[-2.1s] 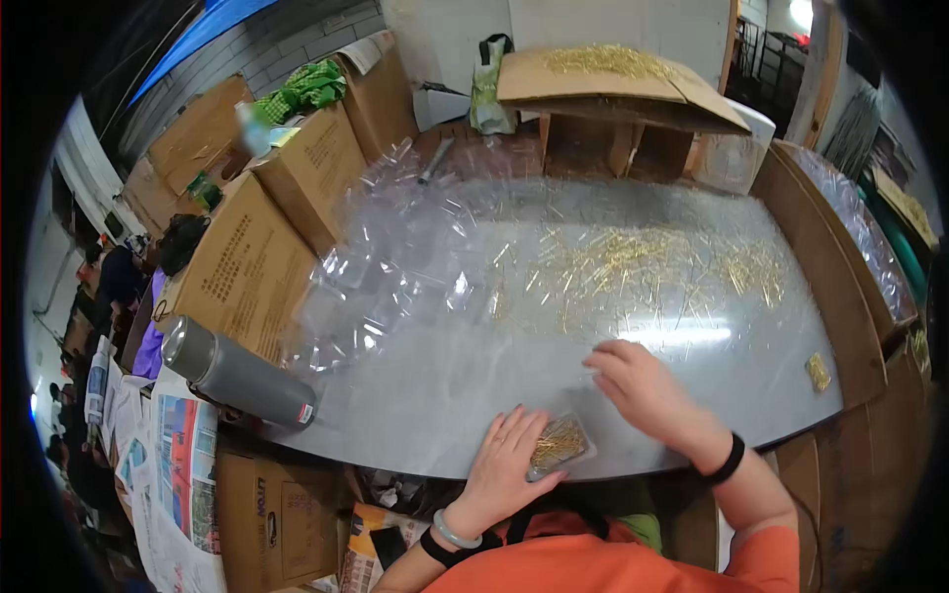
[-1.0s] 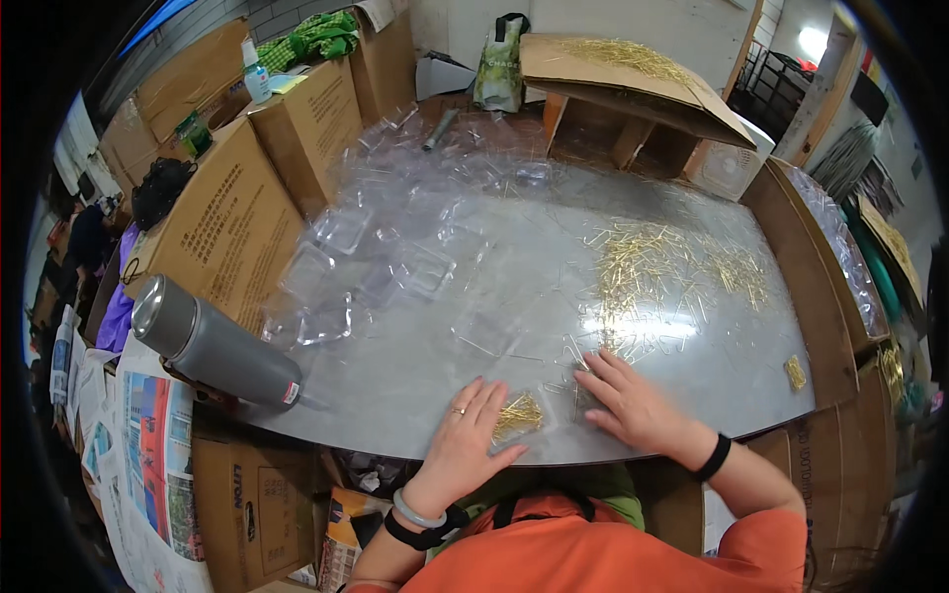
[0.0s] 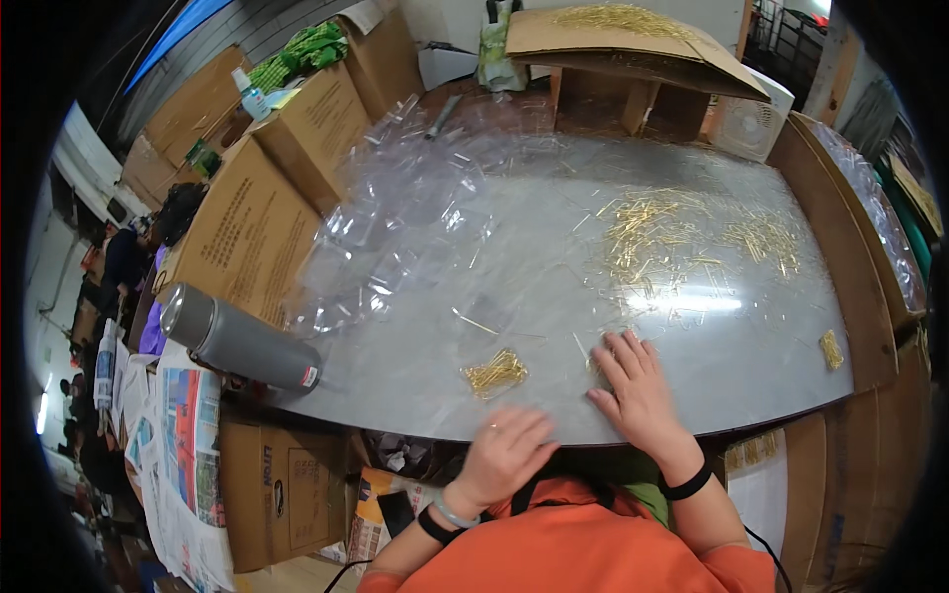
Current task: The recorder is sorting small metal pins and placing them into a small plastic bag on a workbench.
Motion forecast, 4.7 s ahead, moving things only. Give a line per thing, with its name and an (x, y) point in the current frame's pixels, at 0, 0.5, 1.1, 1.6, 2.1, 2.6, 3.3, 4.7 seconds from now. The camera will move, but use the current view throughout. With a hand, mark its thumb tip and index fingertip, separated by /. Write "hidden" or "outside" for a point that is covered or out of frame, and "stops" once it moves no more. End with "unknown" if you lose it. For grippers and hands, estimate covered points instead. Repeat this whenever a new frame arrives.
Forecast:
bunch of gold pins: hidden (613, 392) (605, 391) (598, 391) (590, 401) (604, 401) (600, 389) (607, 398)
left hand: (549, 449)/(548, 417) (569, 425)/(561, 377) (571, 424)/(557, 359) (590, 433)/(576, 356) (596, 422)/(591, 359) (600, 414)/(596, 365) (599, 420)/(581, 358) (599, 427)/(607, 374)
right hand: (601, 383)/(610, 344) (611, 404)/(614, 369) (613, 387)/(609, 360) (621, 412)/(620, 377) (613, 416)/(607, 390) (625, 345)/(610, 336) (646, 390)/(636, 356) (633, 386)/(625, 367)

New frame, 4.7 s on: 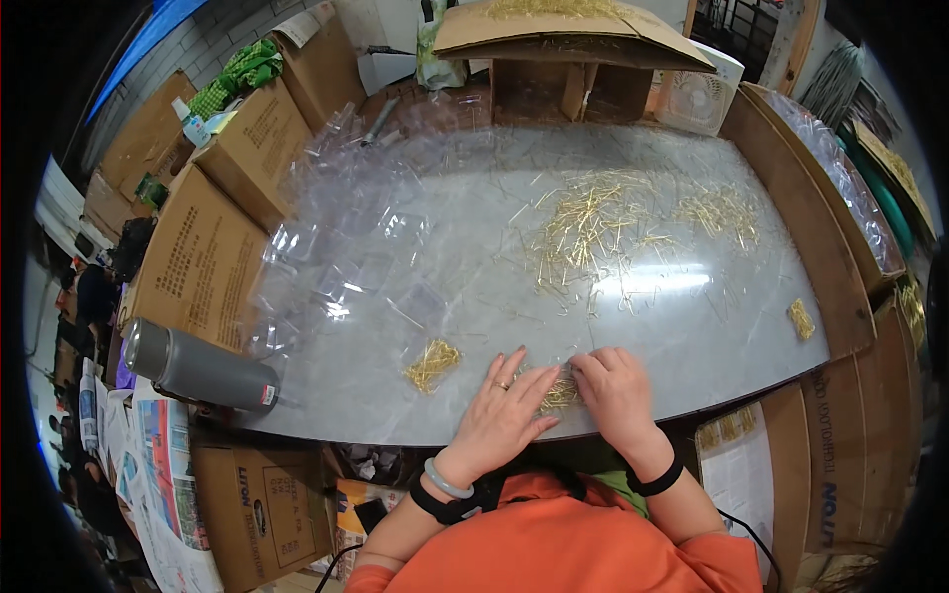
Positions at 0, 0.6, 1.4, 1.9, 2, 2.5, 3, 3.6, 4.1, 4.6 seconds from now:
bunch of gold pins: (559, 391) (558, 396) (547, 392) (543, 385) (547, 385) (534, 393) (544, 386) (549, 397) (553, 409) (553, 409)
left hand: (554, 421)/(555, 367) (552, 421)/(553, 368) (520, 433)/(520, 359) (535, 411)/(531, 361) (536, 412)/(534, 363) (532, 416)/(534, 360) (525, 398)/(535, 368) (572, 437)/(566, 364) (651, 475)/(643, 395) (639, 496)/(648, 416)
right hand: (586, 377)/(575, 358) (574, 397)/(581, 344) (597, 417)/(578, 367) (553, 411)/(550, 368) (554, 411)/(554, 362) (548, 421)/(538, 376) (551, 399)/(549, 367) (663, 305)/(647, 254) (724, 286)/(739, 261) (727, 295)/(721, 286)

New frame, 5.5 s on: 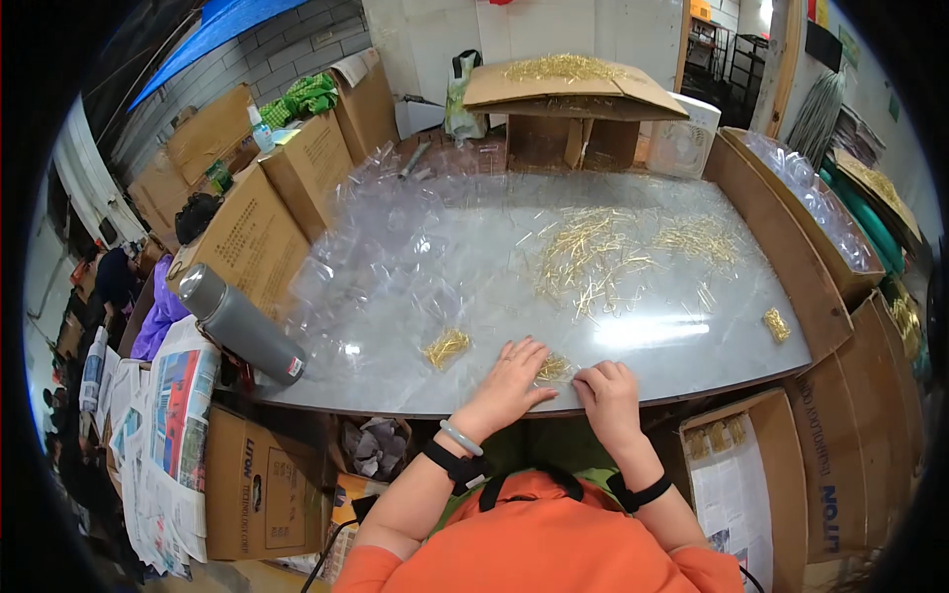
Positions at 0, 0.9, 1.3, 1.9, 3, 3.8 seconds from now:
clear plastic tray of gold pins: (446, 348) (446, 348) (446, 348) (446, 348) (446, 348) (460, 378)
bunch of gold pins: (552, 368) (551, 372) (552, 371) (550, 374) hidden (534, 377)
left hand: (550, 392)/(546, 348) (544, 401)/(547, 362) (546, 402)/(547, 363) (546, 402)/(545, 359) (545, 403)/(543, 347) (427, 376)/(435, 383)
right hand: (577, 386)/(580, 379) (570, 397)/(576, 381) (568, 396)/(567, 378) (573, 388)/(567, 364) (559, 397)/(548, 364) (565, 392)/(551, 369)

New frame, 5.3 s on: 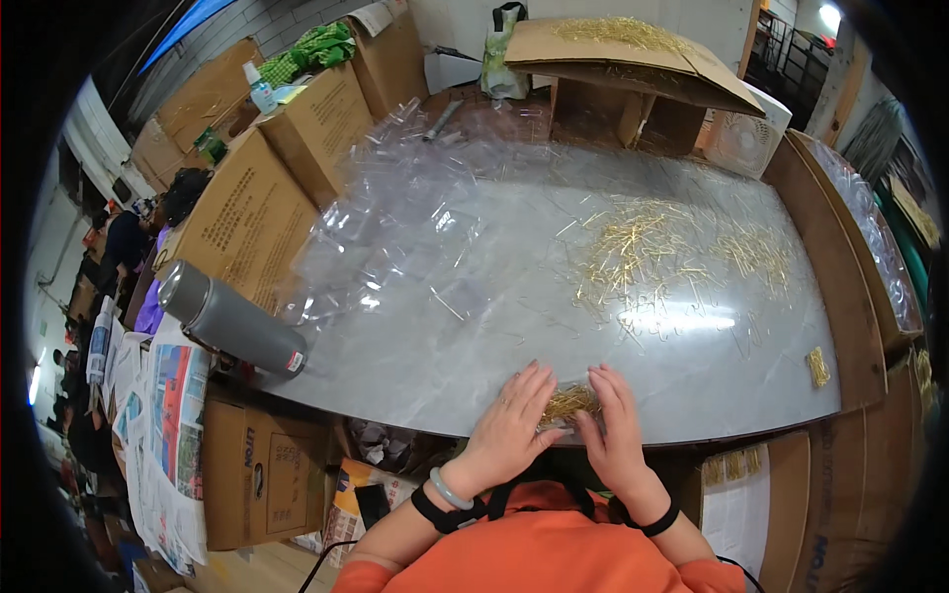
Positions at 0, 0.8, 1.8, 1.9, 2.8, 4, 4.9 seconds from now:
clear plastic tray of gold pins: (568, 405) (565, 407) (543, 415) (543, 415) (566, 417) (568, 402) (566, 411)
left hand: (560, 429)/(553, 376) (556, 433)/(552, 385) (552, 459)/(526, 365) (550, 462)/(524, 363) (547, 429)/(557, 392) (557, 423)/(556, 377) (544, 423)/(559, 385)
right hand: (579, 414)/(589, 375) (571, 430)/(590, 394) (536, 426)/(547, 401) (535, 430)/(546, 401) (564, 443)/(577, 393) (585, 419)/(595, 385) (569, 433)/(579, 389)

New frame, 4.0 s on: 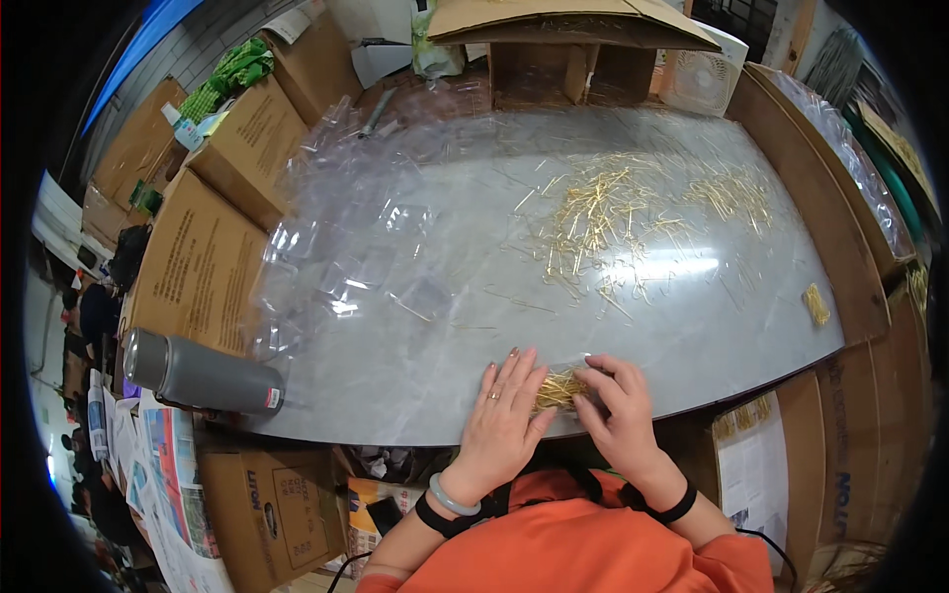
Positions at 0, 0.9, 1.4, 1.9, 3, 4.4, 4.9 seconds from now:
clear plastic tray of gold pins: (558, 390) (559, 400) (545, 387) (492, 347) stops
left hand: (551, 412)/(540, 365) (537, 415)/(545, 373) (533, 420)/(535, 374) (526, 429)/(529, 400) (562, 422)/(553, 370) (581, 407)/(568, 356) (580, 406)/(568, 360)
right hand: (579, 404)/(584, 366) (566, 421)/(567, 374) (753, 278)/(767, 260) (665, 370)/(662, 329) (578, 400)/(569, 388) (478, 297)/(478, 279) (567, 310)/(567, 306)

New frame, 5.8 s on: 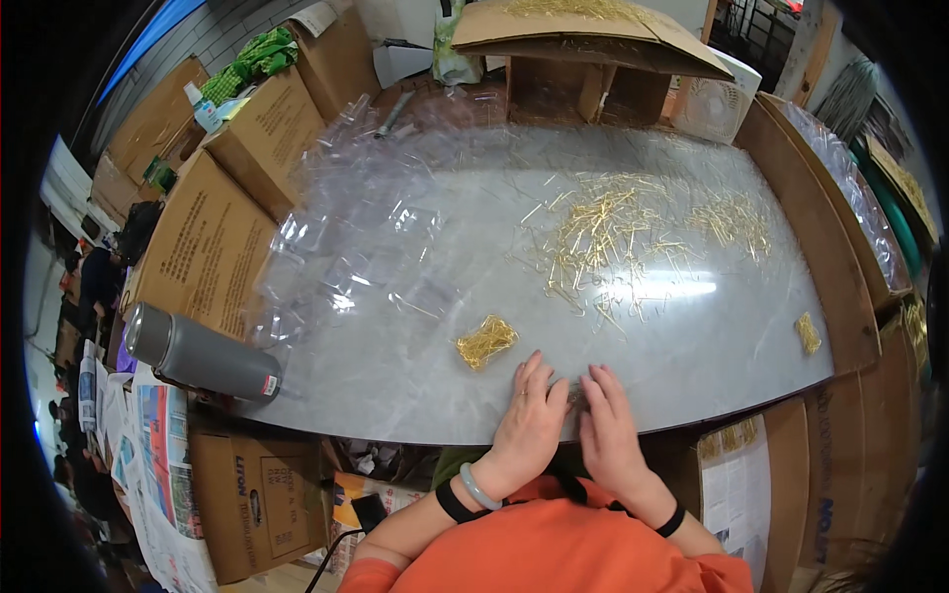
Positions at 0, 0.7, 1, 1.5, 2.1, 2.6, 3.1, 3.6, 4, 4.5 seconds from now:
clear plastic tray of gold pins: (486, 341) (486, 341) (486, 341) (486, 341) (486, 341) (486, 341) (488, 340) (532, 483) (541, 474) (532, 468)
small pinch of gold pins: (574, 400) (540, 403) (551, 404) (571, 404) (564, 423) (549, 419) (553, 407) (557, 399) (540, 441) hidden
left hand: (566, 405)/(564, 376) (528, 427)/(524, 379) (546, 412)/(554, 381) (549, 415)/(558, 385) (541, 428)/(557, 416) (502, 405)/(496, 389) (454, 345)/(458, 353) (499, 473)/(504, 480) (513, 463)/(519, 466) (504, 451)/(513, 455)
right hand: (587, 417)/(584, 378) (564, 419)/(556, 399) (564, 412)/(558, 391) (589, 423)/(582, 388) (572, 441)/(573, 416) (569, 443)/(570, 420) (572, 415)/(574, 405) (577, 407)/(578, 397) (566, 444)/(560, 436) (553, 450)/(550, 442)

